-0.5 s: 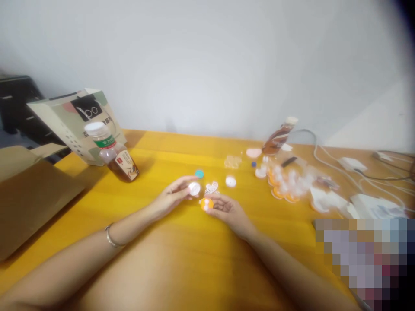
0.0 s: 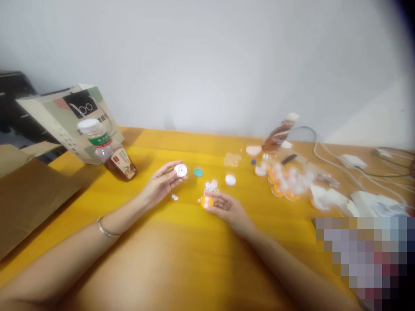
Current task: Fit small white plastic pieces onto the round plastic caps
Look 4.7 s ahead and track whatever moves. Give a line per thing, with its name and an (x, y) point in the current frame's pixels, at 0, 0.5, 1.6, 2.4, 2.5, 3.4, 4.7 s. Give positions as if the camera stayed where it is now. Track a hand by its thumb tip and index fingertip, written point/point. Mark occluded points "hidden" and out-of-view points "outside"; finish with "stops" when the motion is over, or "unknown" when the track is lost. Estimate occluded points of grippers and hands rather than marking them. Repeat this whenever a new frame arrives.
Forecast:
white round cap: (181, 170) (191, 188) (200, 206) (202, 208) (203, 208) (200, 213) (203, 229)
left hand: (177, 172)/(181, 162) (188, 185)/(194, 182) (205, 213)/(206, 204) (200, 212)/(210, 203) (200, 212)/(210, 203) (201, 222)/(208, 211) (201, 207)/(201, 203)
right hand: (207, 209)/(205, 194) (207, 208)/(206, 194) (204, 215)/(200, 200) (205, 217)/(204, 191) (205, 217)/(204, 192) (205, 217)/(207, 203) (220, 193)/(219, 194)

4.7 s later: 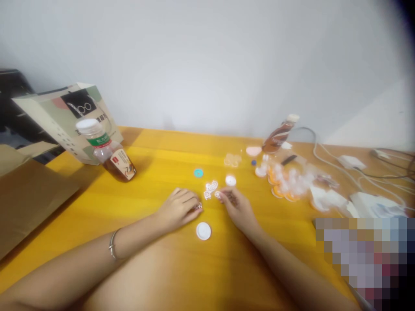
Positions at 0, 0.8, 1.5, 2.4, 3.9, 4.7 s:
white patterned plastic piece: (218, 194) (216, 195) (210, 200) (206, 211) (225, 186) (218, 191)
white patterned plastic piece: (214, 184) (214, 184) (214, 184) (214, 184) (216, 186) (211, 201)
white patterned plastic piece: (207, 194) (197, 197) (186, 182) (202, 210) (178, 196) (178, 196)
left hand: (201, 209)/(201, 205) (197, 201)/(202, 198) (190, 185)/(190, 177) (203, 211)/(213, 209) (210, 211)/(217, 191) (207, 214)/(212, 207)
right hand: (221, 194)/(219, 195) (215, 197)/(215, 200) (211, 200)/(209, 206) (207, 211)/(205, 218) (226, 189)/(229, 180) (219, 192)/(218, 191)

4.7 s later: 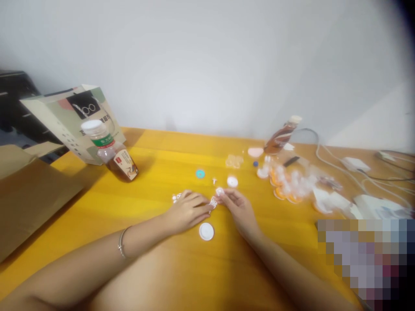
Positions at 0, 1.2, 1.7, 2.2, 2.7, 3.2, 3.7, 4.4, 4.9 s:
white round cap: (206, 231) (206, 231) (206, 231) (206, 231) (206, 231) (206, 230) (208, 220) (207, 217) (205, 215)
white patterned plastic piece: (220, 192) (214, 197) stops
white patterned plastic piece: hidden (203, 200) (206, 204) (204, 202) (205, 202) (198, 198) (207, 217) (206, 215) (205, 213)
left hand: (209, 215)/(214, 208) (203, 202)/(210, 195) (206, 205)/(210, 200) (205, 203)/(208, 197) (206, 203)/(210, 198) (197, 199)/(202, 194) (206, 218)/(213, 216) (207, 219)/(210, 220) (202, 202)/(208, 190)
right hand: (221, 193)/(220, 192) (216, 199)/(213, 199) (211, 203)/(206, 204) (211, 205)/(209, 205) (209, 205)/(209, 207) (203, 242)/(206, 221) (202, 225)/(208, 218) (203, 223)/(205, 215) (205, 222)/(203, 211)

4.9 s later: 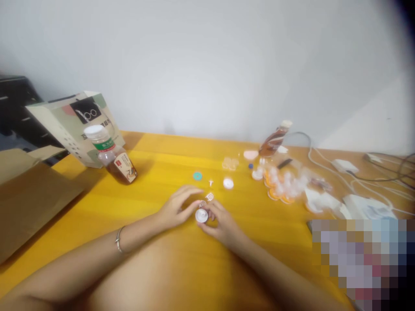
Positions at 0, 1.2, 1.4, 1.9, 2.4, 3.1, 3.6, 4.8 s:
clear plastic cover: (226, 163) (204, 176) (197, 184) (201, 209) (201, 209) (202, 210) (197, 211) (201, 211)
clear plastic cover: (233, 164) (209, 175) (207, 178) stops
left hand: (199, 203)/(205, 192) (201, 181)/(212, 168) (196, 185)/(198, 173) (200, 214)/(206, 201) (200, 214)/(200, 203) (197, 207)/(206, 199) (202, 213)/(194, 209) (200, 216)/(207, 205)
right hand: (202, 222)/(200, 212) (201, 224)/(199, 213) (202, 221)/(201, 212) (201, 219)/(200, 208) (201, 220)/(199, 212) (204, 220)/(203, 227) (198, 223)/(195, 220) (200, 221)/(198, 216)

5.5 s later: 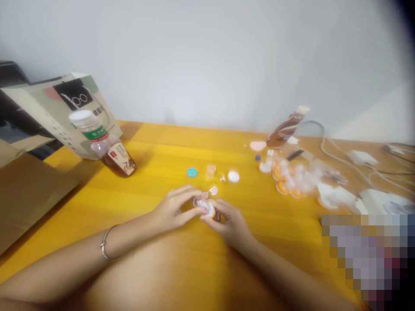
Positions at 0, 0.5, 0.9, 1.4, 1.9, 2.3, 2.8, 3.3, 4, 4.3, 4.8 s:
clear plastic cover: (202, 205) (201, 205) (203, 207) (203, 205) (204, 204) (203, 214) (200, 200) (201, 203) (200, 200) (201, 203) (203, 210)
left hand: (204, 210)/(207, 198) (204, 208)/(210, 200) (202, 209)/(215, 199) (201, 205)/(210, 199) (199, 203)/(209, 199) (201, 207)/(210, 211) (204, 213)/(207, 199) (205, 215)/(208, 199) (210, 210)/(208, 199) (209, 211)/(204, 199) (208, 218)/(201, 207)
right hand: (203, 216)/(202, 212) (201, 217)/(201, 217) (205, 218)/(202, 222) (203, 216)/(202, 219) (203, 215)/(201, 218) (203, 219)/(203, 224) (207, 214)/(201, 215) (215, 202)/(203, 216) (215, 205)/(200, 210) (212, 213)/(202, 202) (201, 220)/(202, 202)

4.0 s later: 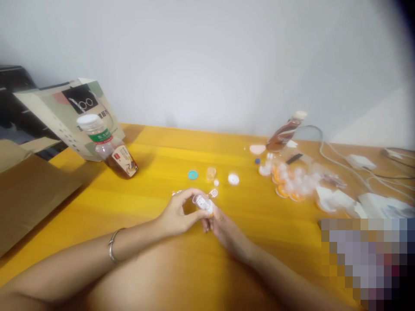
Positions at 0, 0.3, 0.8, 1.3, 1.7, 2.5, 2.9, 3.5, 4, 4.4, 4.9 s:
white round cap: (208, 207) (211, 209) (204, 213) (255, 181) (266, 181) (263, 179) stops
teal round cap: (193, 175) (193, 175) (193, 175) (193, 175) (193, 175) (193, 175) (193, 175) (193, 173) (193, 175) (201, 213) (201, 212)
clear plastic cover: (201, 201) (202, 205) (204, 211) (253, 180) (266, 178) (262, 177) stops
small white plastic peg: (216, 182) (216, 182) (216, 182) (216, 182) (216, 182) (216, 182) (216, 181) (198, 210) (198, 209) (195, 209) hidden
left hand: (210, 211)/(209, 201) (210, 213)/(205, 201) (208, 220)/(201, 208) (212, 257)/(218, 238) (210, 257)/(215, 248) (173, 198)/(177, 186) (174, 201)/(182, 192) (186, 180)/(192, 172) (191, 181)/(194, 175) (199, 216)/(205, 204) (193, 213)/(200, 211)
right hand: (215, 206)/(200, 212) (212, 214)/(202, 204) (202, 221)/(202, 203) (254, 179)/(258, 172) (266, 177)/(271, 169) (218, 189)/(218, 184) (216, 183)/(217, 180) (205, 217)/(195, 216) (208, 218)/(199, 216) (218, 209)/(212, 206) (208, 218)/(203, 208)

